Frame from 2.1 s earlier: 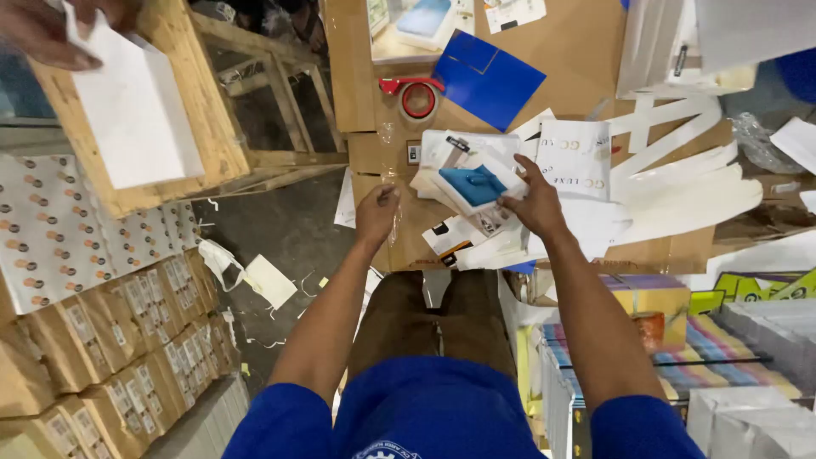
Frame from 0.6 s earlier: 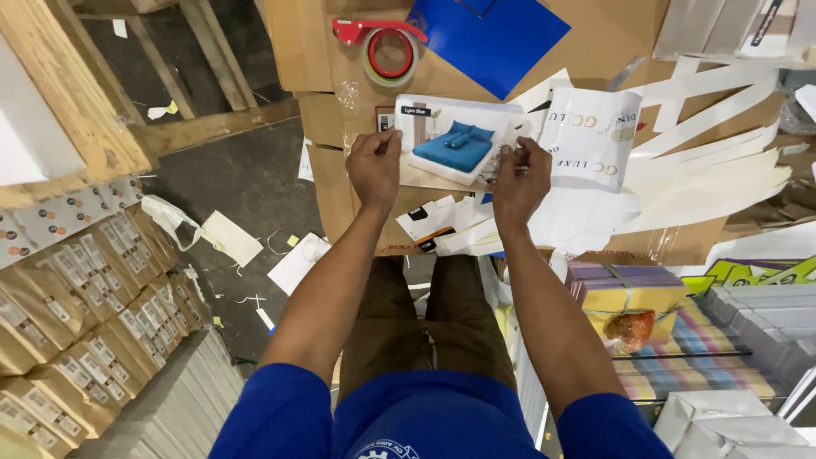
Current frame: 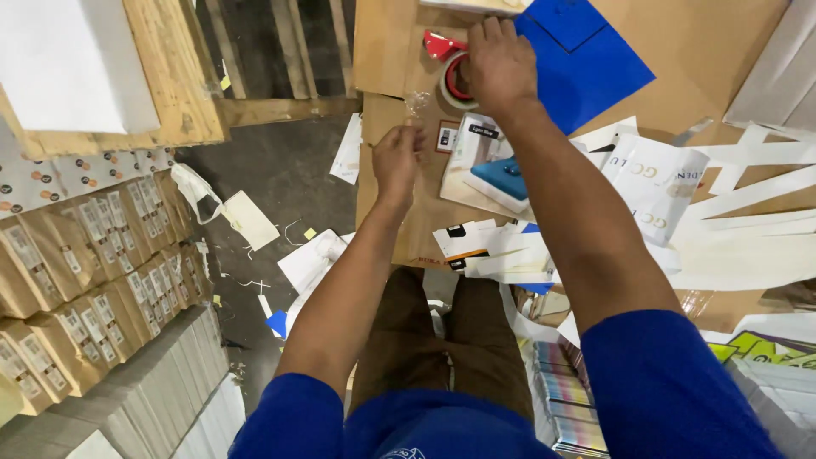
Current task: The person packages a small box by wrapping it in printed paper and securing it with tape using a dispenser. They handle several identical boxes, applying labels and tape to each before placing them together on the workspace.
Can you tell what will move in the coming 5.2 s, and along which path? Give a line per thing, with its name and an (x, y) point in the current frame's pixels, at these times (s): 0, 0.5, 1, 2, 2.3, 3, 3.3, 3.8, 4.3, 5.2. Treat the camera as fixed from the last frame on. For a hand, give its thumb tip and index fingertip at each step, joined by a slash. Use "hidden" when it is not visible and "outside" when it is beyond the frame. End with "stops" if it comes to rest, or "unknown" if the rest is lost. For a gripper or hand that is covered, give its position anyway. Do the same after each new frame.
red tape dispenser: (456, 69) (446, 106) (458, 154) (445, 93) (474, 81) (474, 81) (474, 81) (474, 81) (474, 81) (449, 113)
left hand: (409, 125)/(424, 128) (384, 89)/(420, 106) (433, 137)/(436, 136) (401, 171)/(409, 159) (426, 168)/(432, 161) (464, 166)/(464, 163) (468, 166)/(462, 161) (470, 169)/(444, 162) (482, 171)/(460, 153) (402, 107)/(432, 114)
right hand: (475, 56)/(480, 38) (467, 100)/(469, 104) (470, 172)/(455, 161) (461, 90)/(445, 62) (515, 111)/(512, 100) (506, 209)/(522, 176) (501, 210)/(520, 178) (500, 211)/(518, 180) (500, 210)/(517, 179) (469, 118)/(464, 103)

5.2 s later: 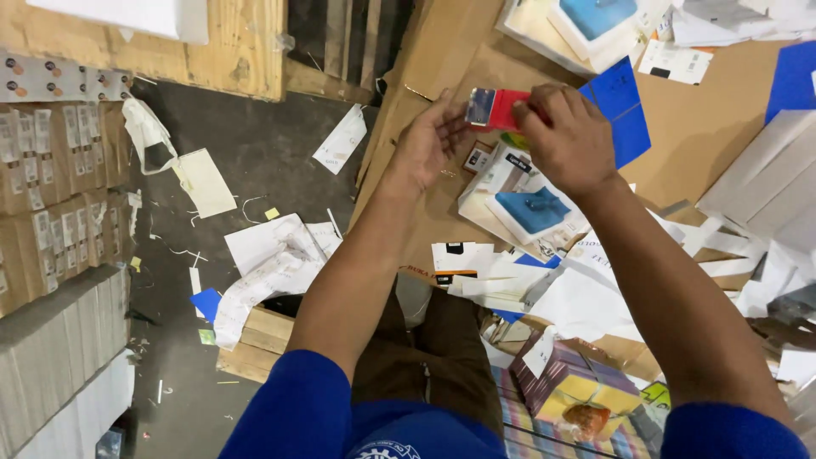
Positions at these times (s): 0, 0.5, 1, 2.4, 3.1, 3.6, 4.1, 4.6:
white wrapped box with blue bed label: (525, 204) (525, 204) (525, 204) (525, 204) (525, 204) (525, 204) (525, 204) (521, 183)
red tape dispenser: (501, 111) (487, 148) (472, 133) (509, 80) (509, 80) hidden hidden hidden
left hand: (445, 94)/(468, 109) (458, 111)/(451, 120) (469, 100)/(455, 108) (560, 230)/(560, 226) (504, 220)/(508, 156) (502, 219)/(506, 154) (501, 218)/(505, 154) (508, 225)/(501, 156)
right hand: (519, 120)/(521, 104) (509, 167)/(488, 154) (480, 157)/(469, 131) (553, 250)/(558, 250) (564, 226)/(579, 222) (551, 217)/(552, 220) (548, 206)/(554, 216) (556, 214)/(567, 208)

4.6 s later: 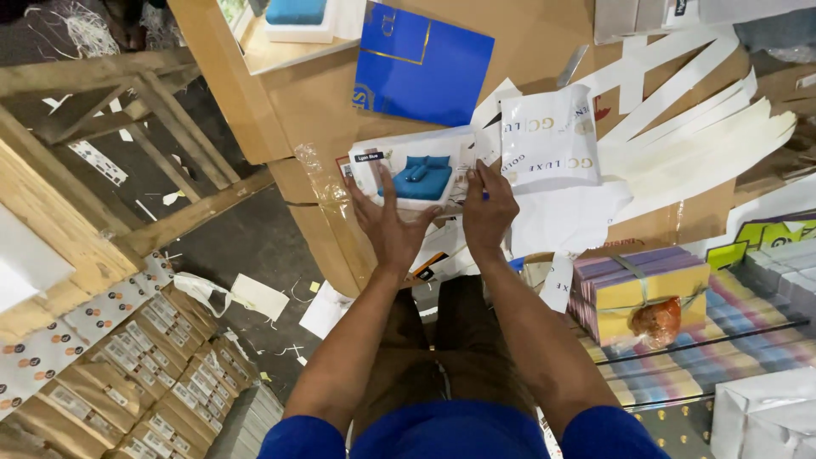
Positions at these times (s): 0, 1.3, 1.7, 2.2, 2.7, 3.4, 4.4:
white wrapped box with blue bed label: (416, 172) (611, 309) outside (806, 345) outside hidden hidden
left hand: (443, 208)/(383, 164) (604, 330)/(561, 271) outside outside/(764, 283) outside/(770, 254) (307, 267)/(302, 268) (316, 303)/(314, 300)
right hand: (473, 171)/(480, 160) (670, 335)/(686, 321) outside outside outside (746, 425)/(810, 439) (606, 180)/(616, 164)

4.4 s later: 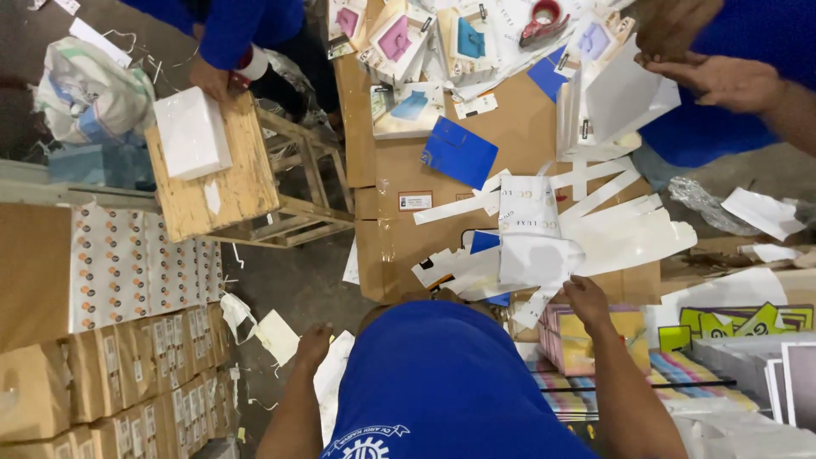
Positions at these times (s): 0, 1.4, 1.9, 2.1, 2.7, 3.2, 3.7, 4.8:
left hand: (331, 323)/(327, 328) (336, 304)/(349, 313) (339, 300)/(356, 315) (337, 301)/(352, 309) (336, 308)/(355, 315) (345, 315)/(348, 322) (330, 311)/(355, 325) (335, 303)/(354, 312)
right hand: (563, 282)/(572, 277) (576, 318)/(582, 314) (579, 314)/(586, 310) (579, 312)/(586, 308) (576, 311)/(583, 306) (569, 309)/(576, 305) (566, 310)/(571, 307) (573, 316)/(580, 312)

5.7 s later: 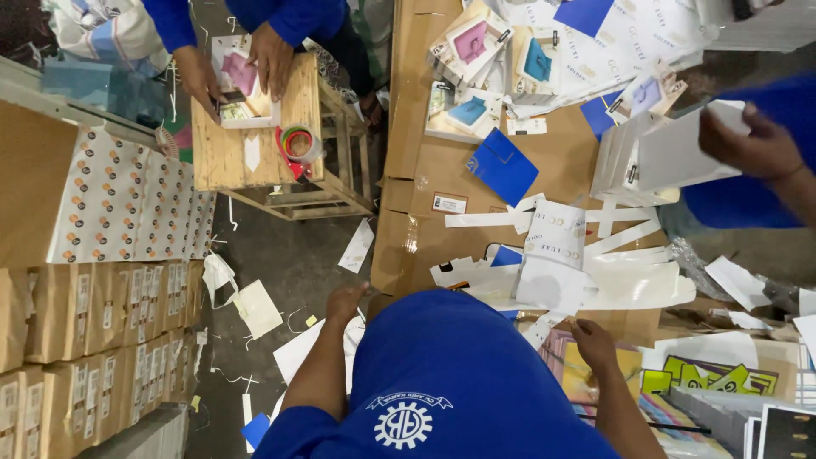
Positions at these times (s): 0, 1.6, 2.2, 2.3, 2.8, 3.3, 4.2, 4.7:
white printed wrapping paper sheet: hidden hidden hidden hidden (493, 102) (517, 246) (502, 246) (502, 246)
stack of blue bed picture cards: (534, 62) (534, 62) (534, 62) (534, 62) hidden hidden hidden (543, 102)
left hand: (367, 282)/(362, 294) (462, 183)/(413, 164) (463, 187)/(415, 164) (463, 189)/(415, 166) (394, 174)/(419, 165) (421, 250)/(418, 240) (473, 230)/(442, 191) (475, 237)/(437, 203)

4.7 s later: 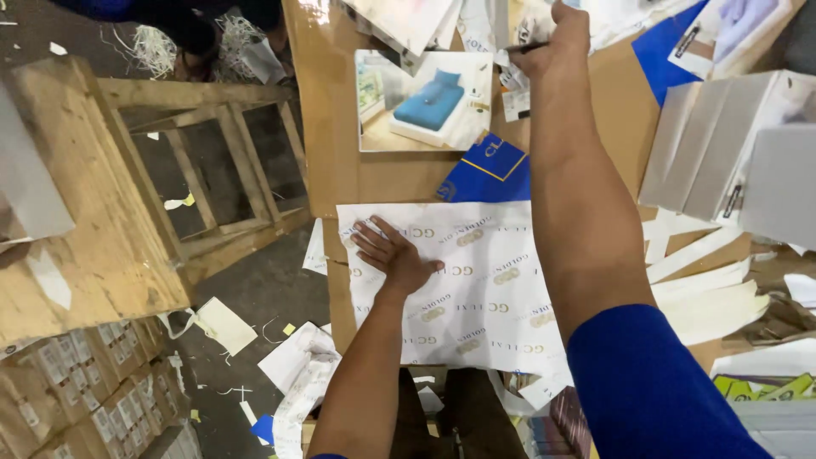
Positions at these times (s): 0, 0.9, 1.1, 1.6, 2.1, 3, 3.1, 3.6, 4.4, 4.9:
stack of blue bed picture cards: (533, 26) (564, 3) (561, 8) (626, 80) (584, 292) (439, 285) (434, 296) stops
left hand: (442, 257)/(373, 222) (442, 259)/(375, 223) (442, 262)/(376, 225) (440, 266)/(374, 224) (427, 254)/(371, 218) (359, 295)/(359, 294) (359, 295)/(359, 295) (387, 309)/(378, 288) (399, 308)/(378, 284) (397, 308)/(383, 281)
right hand: (556, 11)/(542, 13) (573, 3)/outside outside (639, 137)/(632, 120) (612, 354)/(612, 311) (446, 334)/(442, 319) (445, 334)/(441, 318) (433, 328)/(427, 322) (461, 316)/(509, 294) (460, 318)/(472, 291)

